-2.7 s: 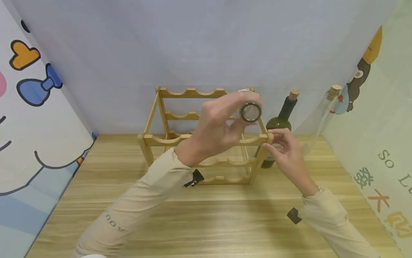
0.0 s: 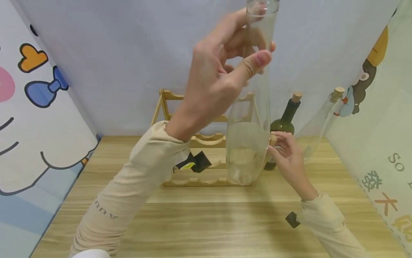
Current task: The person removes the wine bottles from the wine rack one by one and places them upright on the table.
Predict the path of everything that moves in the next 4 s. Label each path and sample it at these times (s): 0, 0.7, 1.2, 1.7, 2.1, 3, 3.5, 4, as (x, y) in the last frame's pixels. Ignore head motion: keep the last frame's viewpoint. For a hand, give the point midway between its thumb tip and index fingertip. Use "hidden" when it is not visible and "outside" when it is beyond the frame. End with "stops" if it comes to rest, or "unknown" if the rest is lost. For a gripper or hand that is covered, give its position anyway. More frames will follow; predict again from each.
empty clear glass bottle without cork: (251, 111) (243, 122) (229, 136) (226, 149) (223, 158) (219, 179) (217, 183) (215, 184)
left hand: (260, 41) (255, 67) (238, 87) (235, 107) (232, 117) (227, 141) (224, 146) (221, 151)

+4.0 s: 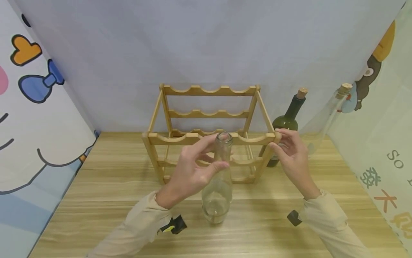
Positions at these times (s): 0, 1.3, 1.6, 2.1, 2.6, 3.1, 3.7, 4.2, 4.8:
left hand: (225, 149) (222, 157) (211, 152) (184, 138) (165, 132) (151, 130) (154, 132) stops
right hand: (267, 137) (268, 137) (267, 138) (270, 145) (264, 152) (254, 156) (234, 157) (211, 167) (209, 170)

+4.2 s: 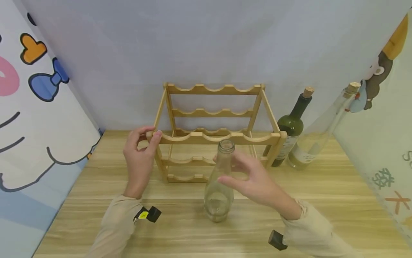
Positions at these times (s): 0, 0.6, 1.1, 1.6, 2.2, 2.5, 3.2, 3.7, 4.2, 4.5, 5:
empty clear glass bottle without cork: (220, 185) (220, 186) (223, 184) (244, 177) (269, 171) (279, 168) (301, 163) (315, 158) (328, 155) (337, 152) (347, 148)
right hand: (215, 166) (213, 170) (218, 168) (240, 160) (265, 152) (277, 150) (301, 142) (314, 138) (328, 133) (335, 131) (348, 125)

